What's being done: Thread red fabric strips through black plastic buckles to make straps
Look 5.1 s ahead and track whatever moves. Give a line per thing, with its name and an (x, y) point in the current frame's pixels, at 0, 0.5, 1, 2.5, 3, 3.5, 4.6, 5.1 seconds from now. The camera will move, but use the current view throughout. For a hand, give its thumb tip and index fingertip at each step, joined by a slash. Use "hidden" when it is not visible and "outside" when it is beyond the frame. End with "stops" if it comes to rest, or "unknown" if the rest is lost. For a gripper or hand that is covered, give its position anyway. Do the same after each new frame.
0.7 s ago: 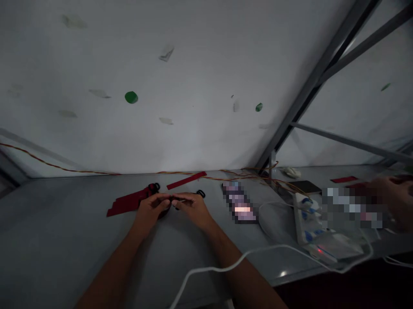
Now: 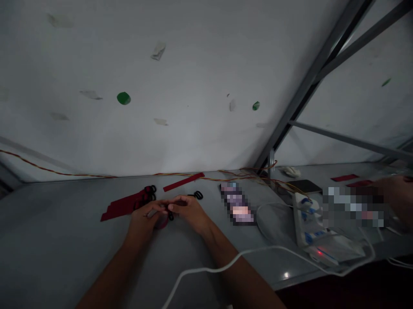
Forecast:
red fabric strip: (161, 219) (174, 236) (173, 230) (183, 227) (177, 228) (184, 221) (181, 220) (179, 213)
black plastic buckle: (171, 215) hidden hidden hidden hidden hidden hidden (179, 194)
right hand: (168, 206)/(169, 205) (168, 211)/(167, 205) (171, 199)/(176, 200) (170, 207)/(172, 207) (171, 206)/(171, 200) (170, 205)/(170, 200) (170, 204)/(168, 200) (177, 195)/(178, 198)

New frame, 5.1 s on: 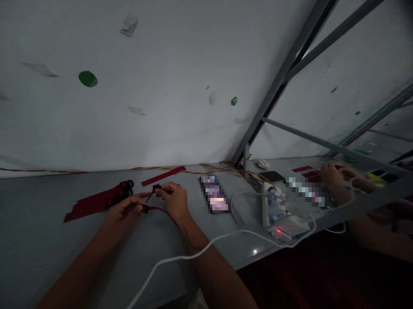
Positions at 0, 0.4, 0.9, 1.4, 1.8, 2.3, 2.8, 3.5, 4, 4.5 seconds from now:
red fabric strip: (157, 208) (148, 209) (184, 189) (153, 227) (141, 227) (160, 177) (164, 179) stops
red fabric strip: (86, 211) (86, 211) (86, 211) (86, 211) (86, 211) (86, 211) (94, 217) (135, 233) (125, 231) (130, 254)
black plastic buckle: (157, 188) (167, 183) (199, 170) (184, 172) (190, 186) (191, 191) (191, 196) stops
black plastic buckle: (145, 209) (141, 214) (158, 217) (176, 205) stops
black plastic buckle: hidden hidden (120, 203) (120, 203) (120, 203) (120, 207) (120, 210) (138, 213) (134, 219) (136, 235)
left hand: (144, 205)/(145, 205) (143, 206)/(143, 211) (158, 211)/(160, 212) (168, 197)/(164, 211) (158, 203)/(157, 210) (154, 168)/(154, 163) (111, 216)/(114, 203) (123, 215)/(127, 213) unknown
right hand: (155, 190)/(157, 192) (168, 183)/(166, 184) (199, 170)/(200, 171) (186, 173)/(185, 175) (188, 185)/(185, 187) (190, 178)/(187, 175) (139, 211)/(133, 207) (134, 207)/(132, 200) (133, 213)/(132, 203) (135, 226)/(130, 222)

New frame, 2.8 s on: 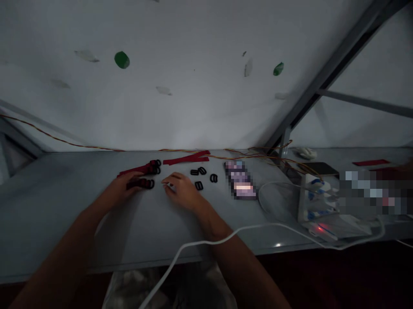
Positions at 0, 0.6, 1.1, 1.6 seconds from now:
red fabric strip: (132, 184) (168, 200) (160, 195) (164, 214)
black plastic buckle: (150, 184) (165, 187) (162, 192) (164, 205)
left hand: (144, 187)/(146, 177) (154, 186)/(156, 186) unknown
right hand: (166, 186)/(161, 182) (162, 180)/(161, 176) (162, 186)/(161, 178) (164, 197)/(159, 193)

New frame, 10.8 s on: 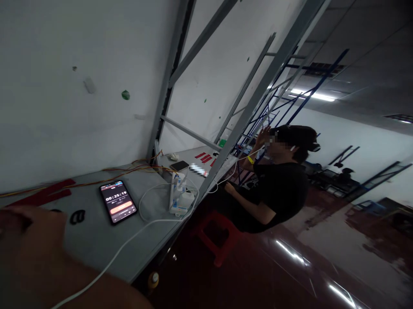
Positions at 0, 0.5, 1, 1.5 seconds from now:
red fabric strip: hidden outside (7, 258) (15, 182)

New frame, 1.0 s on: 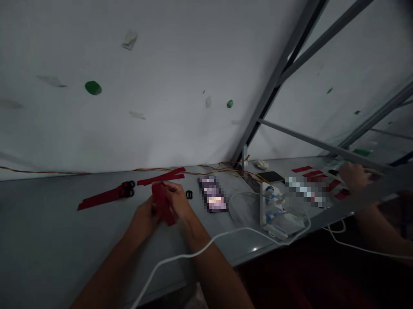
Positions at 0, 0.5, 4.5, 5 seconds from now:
red fabric strip: (161, 202) (161, 162) (169, 177) (169, 177)
left hand: (161, 208)/(163, 201) (122, 209)/(125, 203) unknown
right hand: (159, 186)/(154, 186) (173, 162)/(170, 155) unknown

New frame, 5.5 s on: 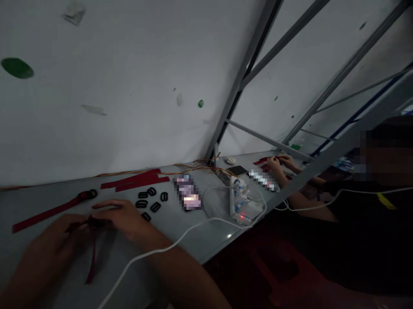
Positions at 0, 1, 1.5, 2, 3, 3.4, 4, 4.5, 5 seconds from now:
red fabric strip: (94, 247) (101, 237) (104, 246) (119, 239) (128, 236) (121, 227) (101, 216) (100, 216) (101, 222)
black plastic buckle: (98, 223) (94, 216) (90, 222) (93, 222) (98, 222) (99, 219) (114, 203) (113, 209) (116, 212)
black plastic buckle: (90, 221) (86, 219) (85, 226) hidden hidden (93, 226) (91, 225) (82, 223) (77, 231)
left hand: (80, 226)/(84, 224) (79, 223)/(75, 220) unknown
right hand: (88, 217)/(93, 208) (92, 214)/(92, 211) (87, 227)/(94, 214) (92, 223)/(99, 214) (92, 221)/(91, 221) (95, 216)/(94, 211) (112, 205)/(108, 206) (108, 209)/(110, 210) (114, 201)/(111, 203)

